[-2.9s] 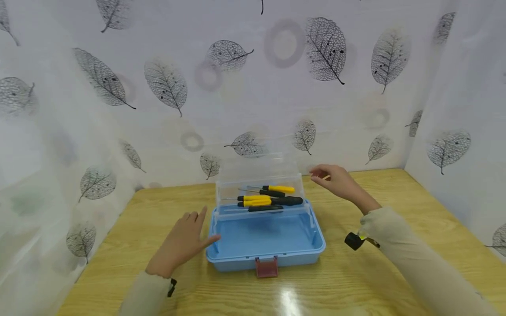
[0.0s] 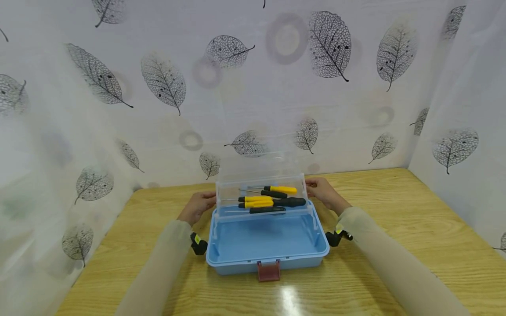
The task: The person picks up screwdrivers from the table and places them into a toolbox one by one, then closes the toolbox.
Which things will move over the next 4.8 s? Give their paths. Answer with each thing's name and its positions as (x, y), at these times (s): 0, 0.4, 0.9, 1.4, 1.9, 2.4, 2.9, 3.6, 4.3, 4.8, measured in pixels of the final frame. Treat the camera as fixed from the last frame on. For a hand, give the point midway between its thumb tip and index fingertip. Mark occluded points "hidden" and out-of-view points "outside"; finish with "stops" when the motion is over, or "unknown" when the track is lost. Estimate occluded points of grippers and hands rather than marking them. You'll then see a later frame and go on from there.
left hand: (217, 196) (216, 195) (217, 193) (216, 191) (217, 188) (216, 184) (215, 182) (213, 180) (211, 177) (209, 179)
right hand: (302, 184) (303, 183) (304, 180) (304, 179) (304, 174) (305, 173) (306, 171) (306, 169) (308, 168) (310, 173)

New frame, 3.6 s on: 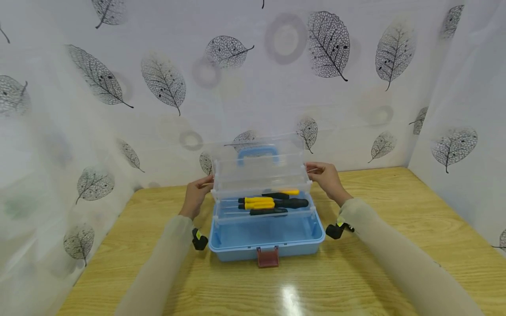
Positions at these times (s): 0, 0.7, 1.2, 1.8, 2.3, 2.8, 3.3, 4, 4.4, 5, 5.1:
left hand: (213, 180) (211, 176) (209, 179) (208, 187) (207, 193) (209, 197) (207, 203) (207, 207) (208, 211) (209, 218) (209, 219)
right hand: (305, 169) (307, 167) (309, 172) (312, 179) (315, 181) (316, 185) (319, 188) (317, 193) (316, 194) (316, 199) (316, 200)

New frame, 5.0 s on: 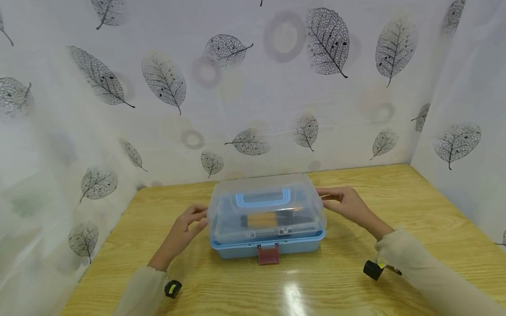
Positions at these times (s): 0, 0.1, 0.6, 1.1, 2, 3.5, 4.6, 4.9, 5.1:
left hand: (210, 216) (210, 217) (211, 221) (211, 221) (211, 221) (229, 213) (237, 216) stops
right hand: (316, 196) (316, 197) (316, 200) (316, 201) (316, 201) (309, 198) (275, 276) stops

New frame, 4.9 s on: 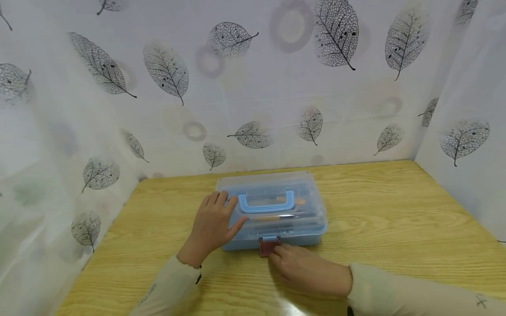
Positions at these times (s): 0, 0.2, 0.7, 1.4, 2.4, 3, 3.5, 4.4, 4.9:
right hand: (275, 267) (273, 269) (269, 260) (266, 237) (267, 235) (266, 237) stops

